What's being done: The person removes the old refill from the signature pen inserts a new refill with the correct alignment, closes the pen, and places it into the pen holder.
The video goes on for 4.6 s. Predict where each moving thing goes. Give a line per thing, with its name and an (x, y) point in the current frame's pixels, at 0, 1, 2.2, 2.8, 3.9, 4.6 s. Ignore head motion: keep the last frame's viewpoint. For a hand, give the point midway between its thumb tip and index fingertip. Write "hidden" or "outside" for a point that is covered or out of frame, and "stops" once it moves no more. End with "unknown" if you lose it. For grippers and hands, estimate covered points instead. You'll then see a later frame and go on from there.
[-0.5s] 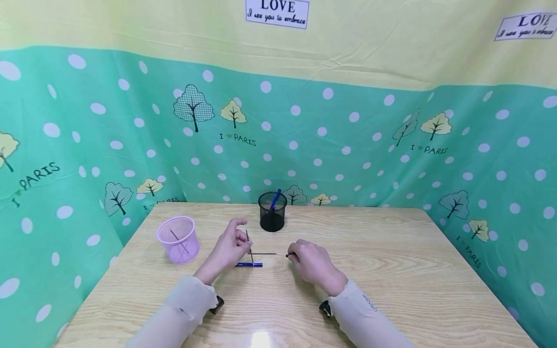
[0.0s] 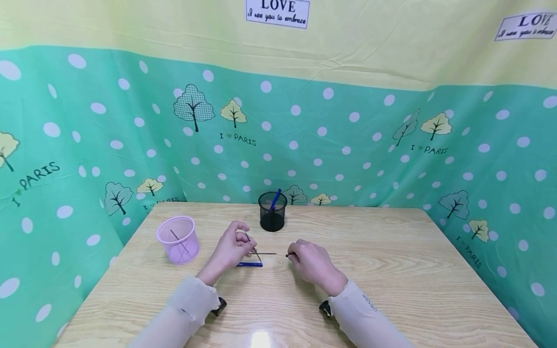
thin pen refill: (254, 248) (262, 245) (268, 249) (271, 251) (276, 254) (277, 254)
left hand: (248, 238) (251, 242) (254, 247) (258, 249) (267, 253) (269, 254)

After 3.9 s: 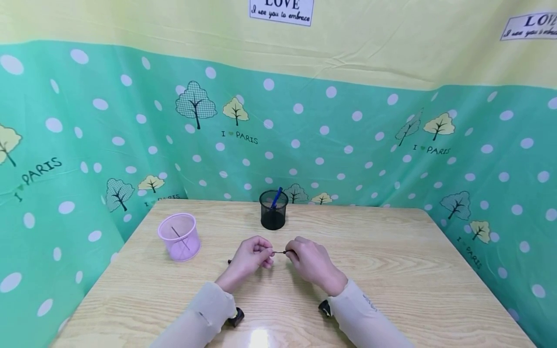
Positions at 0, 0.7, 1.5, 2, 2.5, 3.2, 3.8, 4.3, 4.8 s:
left hand: (268, 252) (270, 253) (265, 253) (267, 255) (270, 256) (271, 257) (271, 257) (265, 258) (254, 256)

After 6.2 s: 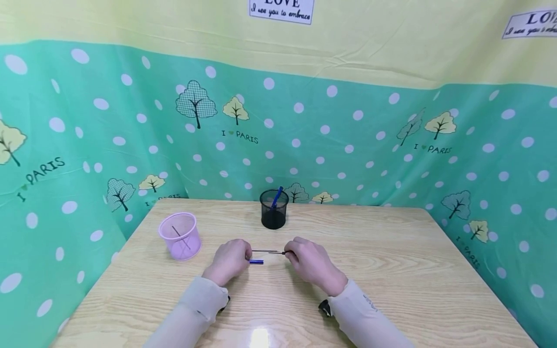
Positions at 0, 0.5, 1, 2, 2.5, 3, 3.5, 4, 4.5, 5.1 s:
blue pen barrel: (254, 262) (254, 262) (253, 261) (254, 258) (252, 256) (251, 256) (253, 256) (255, 256) (261, 255) (268, 256)
left hand: (243, 262) (241, 264) (241, 265) (243, 262) (242, 260) (240, 261) (241, 260) (244, 259) (253, 257) (260, 259)

